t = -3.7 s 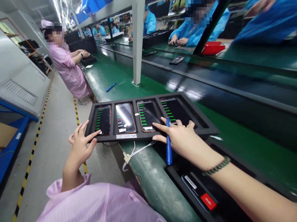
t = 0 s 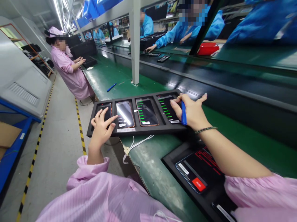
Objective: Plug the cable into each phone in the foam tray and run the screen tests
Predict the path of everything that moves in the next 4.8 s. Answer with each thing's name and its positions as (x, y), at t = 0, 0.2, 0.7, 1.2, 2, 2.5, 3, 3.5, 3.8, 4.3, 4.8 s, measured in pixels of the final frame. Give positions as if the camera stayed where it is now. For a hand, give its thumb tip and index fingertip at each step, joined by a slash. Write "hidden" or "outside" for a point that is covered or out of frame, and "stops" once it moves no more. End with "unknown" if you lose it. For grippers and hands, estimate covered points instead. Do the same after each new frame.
blue pen: (184, 112) (184, 114) (184, 112) (179, 111) (178, 104) (177, 102) (178, 102) (182, 102) (185, 101) (189, 101) (196, 103)
left hand: (113, 121)/(116, 117) (101, 120)/(104, 120) (129, 116)/(124, 106) (152, 116)/(141, 108) (148, 101)/(146, 98) (153, 101)/(150, 97) (152, 102)/(150, 97) (153, 101)/(151, 94) (152, 104)/(151, 94) (144, 94)/(140, 81) (88, 123)/(90, 122)
right hand: (170, 102)/(174, 104) (171, 102)/(174, 105) (172, 102)/(173, 104) (172, 107)/(172, 105) (177, 103)/(177, 101) (174, 103)/(177, 100) (177, 102)/(179, 100) (178, 101)/(183, 100) (180, 99)/(186, 99) (183, 98)/(188, 97) (190, 98)/(194, 97)

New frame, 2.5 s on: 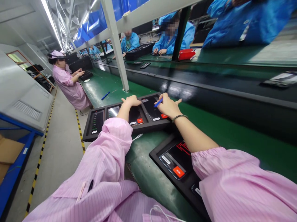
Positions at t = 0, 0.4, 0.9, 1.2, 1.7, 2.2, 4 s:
blue pen: (158, 103) (159, 103) (162, 102) (163, 101) (165, 101) (169, 102) hidden
left hand: (139, 104)/(138, 101) (139, 105)/(138, 101) (139, 104)/(138, 99) (139, 107)/(138, 98) (129, 98)/(125, 88) (84, 127)/(86, 127) outside
right hand: (156, 103)/(158, 101) (158, 103)/(160, 101) (158, 102)/(162, 100) (159, 100)/(163, 99) (160, 99)/(164, 98) (163, 98)/(166, 97) unknown

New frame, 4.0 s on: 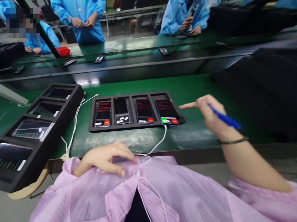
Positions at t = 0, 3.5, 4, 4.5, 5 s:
blue pen: (225, 117) (188, 103) (186, 103) (189, 105) (196, 130)
white earphone cable: (143, 163) (216, 148) (189, 149) (175, 150) (167, 158)
left hand: (130, 180)/(138, 168) (193, 139)/(216, 136) unknown
right hand: (198, 102)/(198, 109) (183, 93)/(179, 97) (181, 92)/(178, 97) (182, 95)/(181, 98) (177, 126)/(171, 124)

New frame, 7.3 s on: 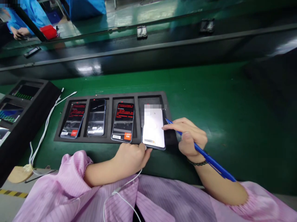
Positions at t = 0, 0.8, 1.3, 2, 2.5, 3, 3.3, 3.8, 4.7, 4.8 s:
blue pen: (202, 152) (212, 160) (213, 163) (219, 157) (179, 155) (175, 154) (176, 151) (180, 147) (177, 143) (177, 143)
right hand: (184, 133)/(163, 130) (166, 142)/(174, 154) (167, 143)/(175, 154) (175, 136)/(181, 142) (160, 145)/(151, 135) (157, 147)/(151, 129) (164, 145)/(152, 128) (170, 140)/(158, 130) (167, 140)/(161, 125) (167, 140)/(160, 124)

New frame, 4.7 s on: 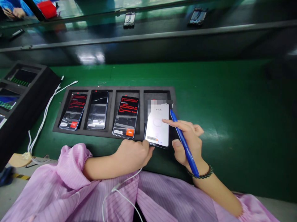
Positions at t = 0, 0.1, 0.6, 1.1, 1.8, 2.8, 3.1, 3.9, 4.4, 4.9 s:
blue pen: (184, 143) (184, 143) (180, 144) (167, 150) (182, 145) (178, 144) (181, 144) (169, 153) (192, 164) (177, 146)
black smartphone: (157, 126) (157, 126) (157, 126) (158, 126) (157, 126) (157, 125) (157, 126) (157, 124) (156, 125) (157, 136)
left hand: (150, 147)/(142, 149) (150, 148)/(142, 150) (150, 147)/(142, 149) (149, 148)/(142, 148) (150, 148)/(142, 149) (151, 149)/(142, 148) (150, 148)/(142, 149) (149, 149)/(141, 147) (149, 147)/(139, 146) (144, 145)/(143, 147)
right hand: (174, 139)/(167, 123) (173, 139)/(167, 122) (170, 138)/(160, 127) (152, 148)/(148, 135) (171, 139)/(160, 124) (165, 138)/(159, 126) (170, 135)/(161, 126) (155, 153)/(148, 135) (175, 151)/(168, 144) (156, 143)/(162, 135)

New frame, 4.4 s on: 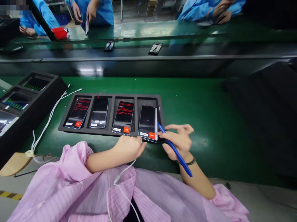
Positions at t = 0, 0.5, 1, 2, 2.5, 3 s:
blue pen: (175, 150) (165, 139) (169, 130) (129, 109) (128, 111) (132, 109)
white earphone cable: (125, 170) (130, 173) (107, 173) (114, 158) (116, 160) (116, 160)
black smartphone: (148, 123) (148, 129) (145, 112) (145, 112) (145, 112) hidden
black smartphone: (123, 118) (123, 118) (123, 118) (122, 119) (124, 126) (125, 125)
left hand: (143, 143)/(135, 144) (139, 142)/(139, 145) (120, 148)/(114, 157) (117, 134)/(116, 144) (123, 141)/(121, 146) (119, 141)/(120, 145)
right hand: (163, 141)/(158, 137) (149, 139)/(154, 132) (152, 128)/(162, 122) (120, 105)/(124, 105) (117, 109)/(123, 109) (123, 108)/(127, 106)

